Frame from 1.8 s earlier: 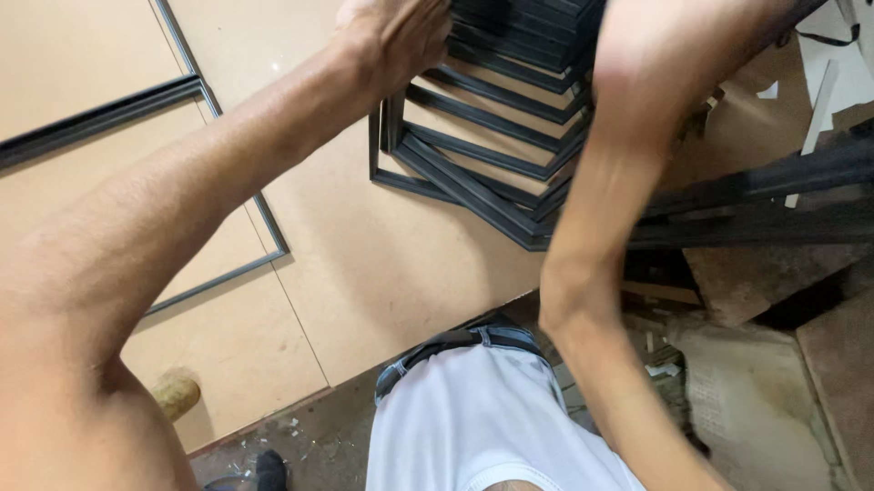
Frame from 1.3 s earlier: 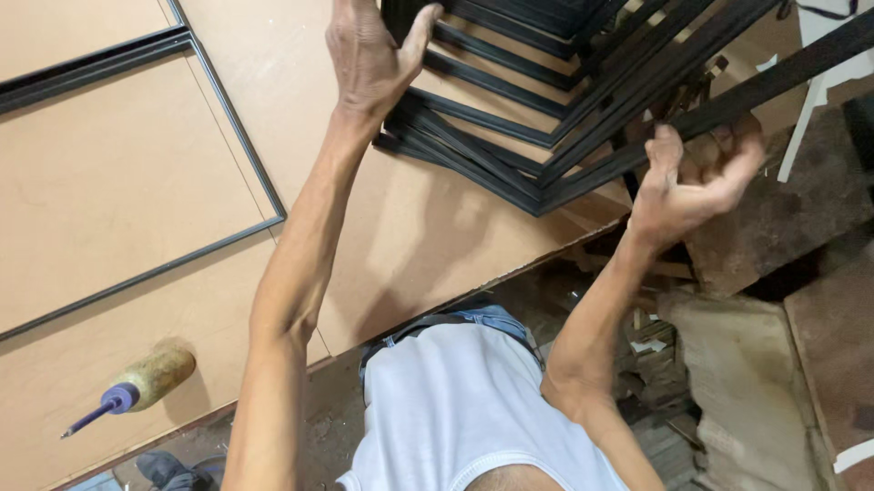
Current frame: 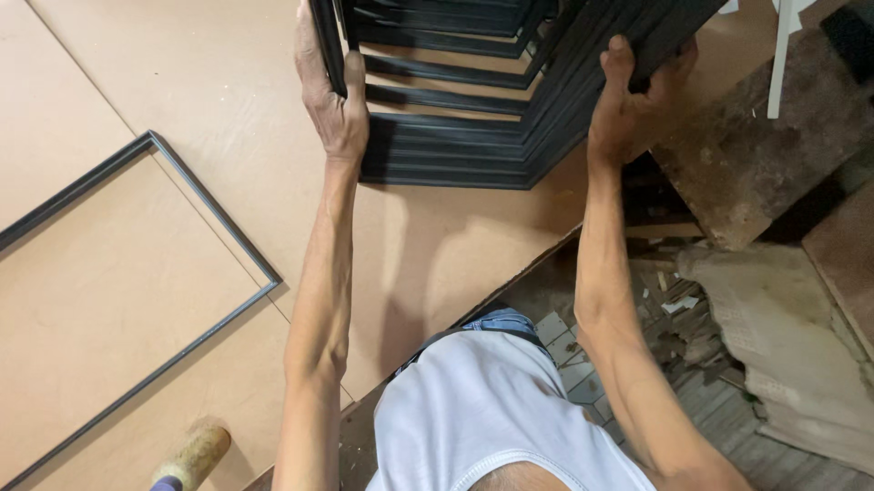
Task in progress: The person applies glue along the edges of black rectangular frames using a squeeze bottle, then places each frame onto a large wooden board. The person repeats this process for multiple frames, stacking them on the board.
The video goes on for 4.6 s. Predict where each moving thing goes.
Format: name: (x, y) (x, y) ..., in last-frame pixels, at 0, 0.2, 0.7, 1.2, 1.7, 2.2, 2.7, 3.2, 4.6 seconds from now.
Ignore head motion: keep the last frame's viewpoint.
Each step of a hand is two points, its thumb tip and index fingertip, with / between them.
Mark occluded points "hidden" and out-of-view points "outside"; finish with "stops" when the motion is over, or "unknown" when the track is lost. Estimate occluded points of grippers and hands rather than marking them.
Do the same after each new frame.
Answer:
yellow glue squeeze bottle with purple nozzle: (194, 457) (194, 457) (194, 457) (194, 457) (194, 457) (194, 457) (267, 377) (333, 240) (332, 327)
stack of black rectangular frames: (492, 82) (488, 78) (467, 48) (486, 36) (467, 19) stops
black rectangular frame: (89, 307) (89, 307) (89, 307) (89, 307) (89, 307) (89, 307) (89, 307) (55, 287) outside
left hand: (358, 64)/(309, 16) (254, 49)/outside outside outside (298, 265)/(294, 252) (229, 474)/(140, 480) (298, 384)/(248, 362) (143, 345)/(128, 346) (339, 368)/(290, 329)
right hand: (620, 57)/(638, 38) (712, 52)/outside (591, 12)/outside outside (491, 188)/(465, 178) (299, 384)/(292, 385) (306, 338)/(285, 363) (361, 217)/(335, 224) (356, 311)/(337, 304)

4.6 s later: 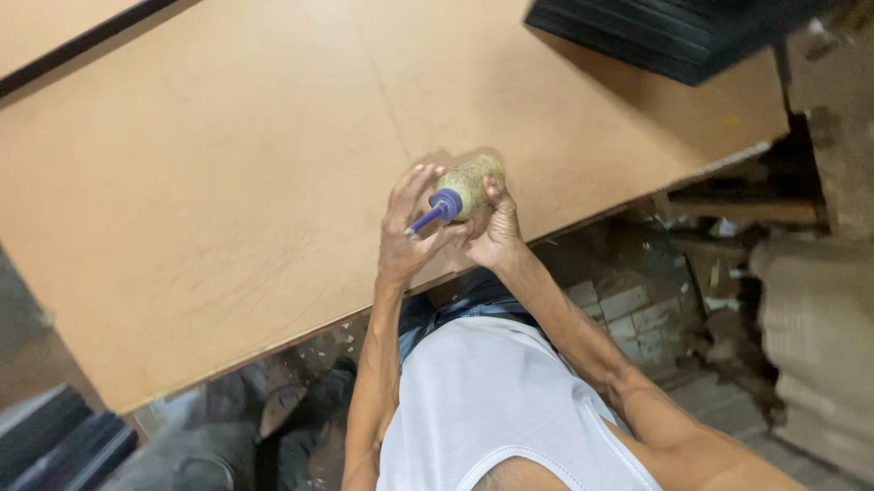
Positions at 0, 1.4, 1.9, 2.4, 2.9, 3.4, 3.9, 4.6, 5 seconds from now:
yellow glue squeeze bottle with purple nozzle: (464, 188) (708, 223) (703, 163) (415, 156) (230, 161) (175, 213) (176, 233) (97, 98) (45, 60)
black rectangular frame: hidden outside (271, 84) (261, 162) (232, 175) (194, 202) (190, 199) (187, 195) (199, 187)
left hand: (461, 231)/(429, 173) outside (374, 226)/(382, 205) (255, 288)/(184, 307) (216, 284)/(148, 321) (201, 288)/(151, 320) (210, 287)/(159, 319) (210, 294)/(156, 324) (211, 294)/(156, 324)
right hand: (490, 181)/(461, 173) (736, 230)/(700, 198) (731, 171)/(692, 136) (432, 170)/(418, 131) (249, 196)/(219, 125) (187, 237)/(166, 194) (196, 259)/(166, 209) (115, 126)/(83, 91) (55, 95)/(19, 41)

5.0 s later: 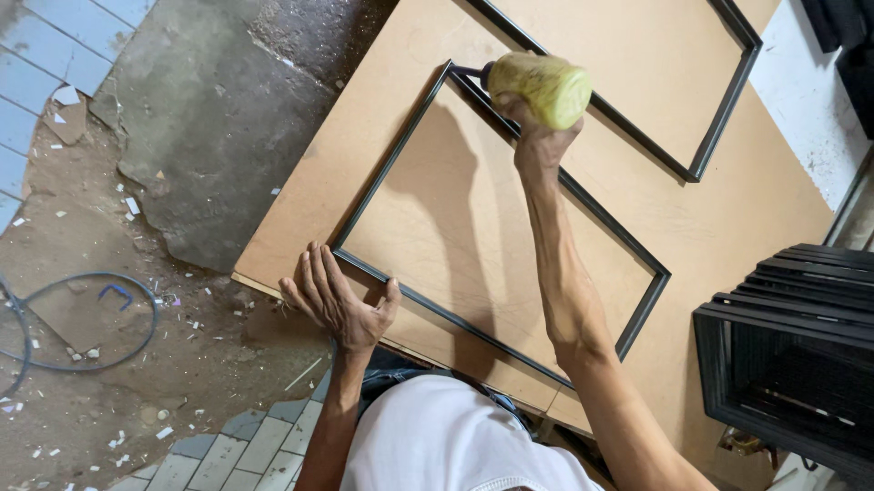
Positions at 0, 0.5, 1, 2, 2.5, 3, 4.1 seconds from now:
yellow glue squeeze bottle with purple nozzle: (537, 89) (553, 184) (652, 277) (599, 384) (598, 389) (454, 265) (575, 364)
black rectangular frame: (498, 232) (520, 248) (498, 247) (474, 235) (477, 226) (510, 263) (501, 260)
left hand: (393, 276)/(324, 247) (385, 269)/(310, 238) (351, 256)/(279, 223) (340, 258)/(267, 226) (342, 258)/(269, 227) (335, 269)/(300, 230) (314, 261)/(283, 224)
right hand: (510, 100)/(540, 66) (523, 181)/(566, 157) (631, 266)/(660, 261) (589, 377)/(618, 366) (580, 396)/(598, 376) (451, 291)/(454, 252) (559, 369)/(573, 351)

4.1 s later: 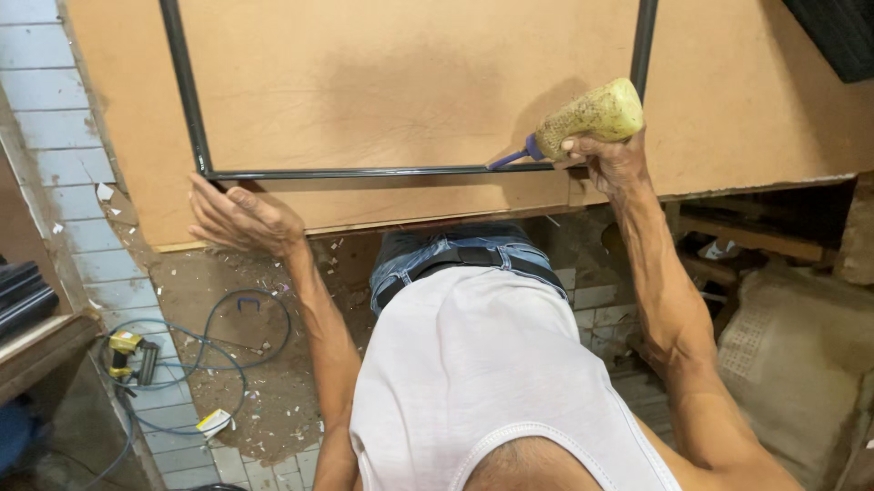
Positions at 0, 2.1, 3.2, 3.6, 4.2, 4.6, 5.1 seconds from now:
yellow glue squeeze bottle with purple nozzle: (587, 121) (791, 240) outside (356, 55) (356, 44) outside outside
black rectangular frame: (417, 61) outside stops
black rectangular frame: hidden outside (451, 37) (424, 58) (417, 56) (412, 49) (427, 52)
left hand: (233, 192)/(193, 177) outside (319, 121)/(260, 126) (347, 152)/(283, 158) (353, 160)/(289, 167) (350, 165)/(286, 171) (341, 167)/(282, 172)
right hand: (569, 139)/(579, 107) (806, 245)/(788, 224) (413, 10)/outside (364, 81)/(347, 57) (350, 79)/(334, 16) outside outside

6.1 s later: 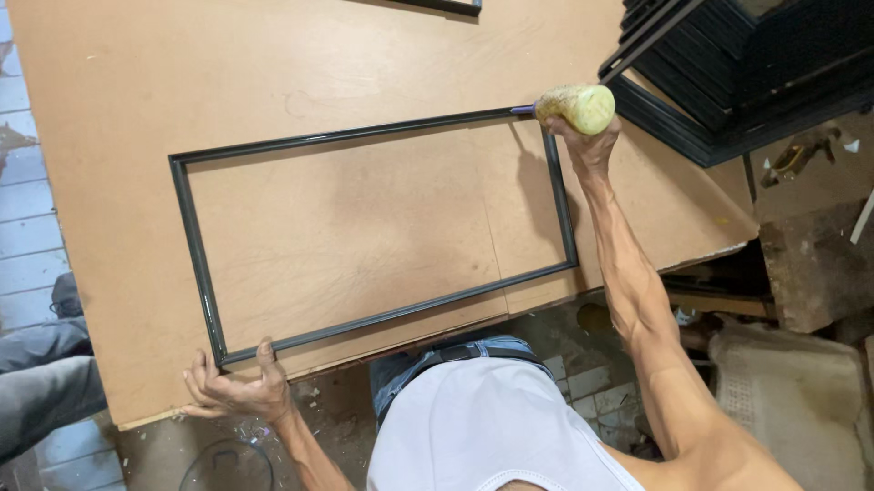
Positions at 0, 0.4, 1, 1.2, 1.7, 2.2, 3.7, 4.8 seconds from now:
yellow glue squeeze bottle with purple nozzle: (575, 108) (544, 123) (565, 282) (573, 281) (382, 265) (259, 270) (643, 198) (719, 300)
black rectangular frame: (382, 229) (369, 231) (357, 229) (360, 226) (393, 211) (390, 211) (330, 53) outside
left hand: (265, 338)/(216, 356) (261, 344)/(215, 361) (252, 348)/(218, 367) (256, 349)/(219, 367) (254, 355)/(232, 350) (243, 362)/(231, 343) (354, 160)/(318, 130) (636, 50)/(646, 34)
right hand: (545, 117)/(565, 97) (527, 123)/(547, 97) (551, 285)/(569, 252) (560, 284)/(574, 252) (396, 283)/(377, 258) (276, 294)/(259, 267) (648, 208)/(641, 183) (735, 311)/(714, 279)

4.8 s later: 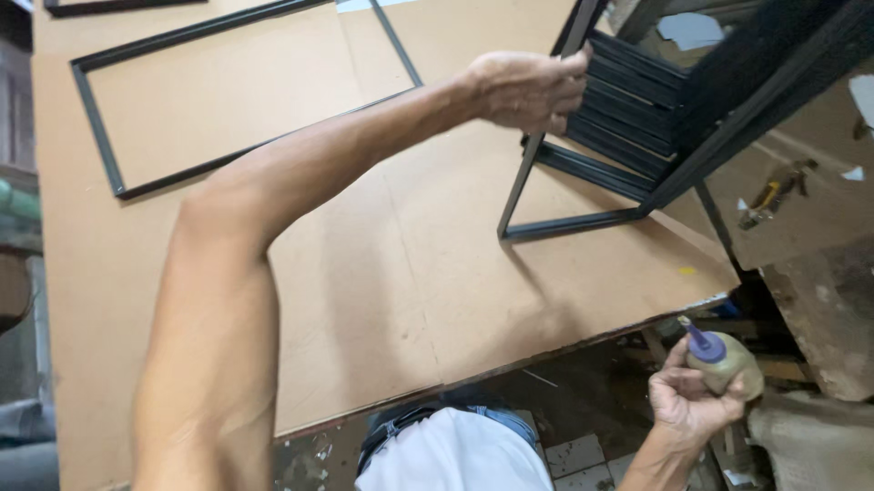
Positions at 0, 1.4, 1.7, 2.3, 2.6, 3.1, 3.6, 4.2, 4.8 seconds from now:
yellow glue squeeze bottle with purple nozzle: (722, 363) (207, 306) (218, 318) (184, 240) (171, 186) (180, 227) (345, 185) (497, 145) (479, 289)
black rectangular frame: (628, 116) (273, 286) (248, 290) (255, 288) (257, 284) (271, 287) (321, 269) (329, 283) (319, 287)
left hand: (533, 115)/(541, 100) (197, 384)/(153, 399) (193, 389)/(157, 400) (195, 389)/(156, 400) (194, 390)/(153, 399) (191, 391)/(148, 403) (204, 389)/(158, 400) (205, 397)/(161, 412) (205, 399)/(162, 420)
right hand: (741, 376)/(714, 338) (216, 325)/(210, 311) (224, 335)/(218, 322) (185, 261)/(177, 236) (165, 197)/(162, 179) (171, 248)/(157, 207) (325, 200)/(333, 168) (474, 160)/(485, 139) (473, 295)/(470, 259)

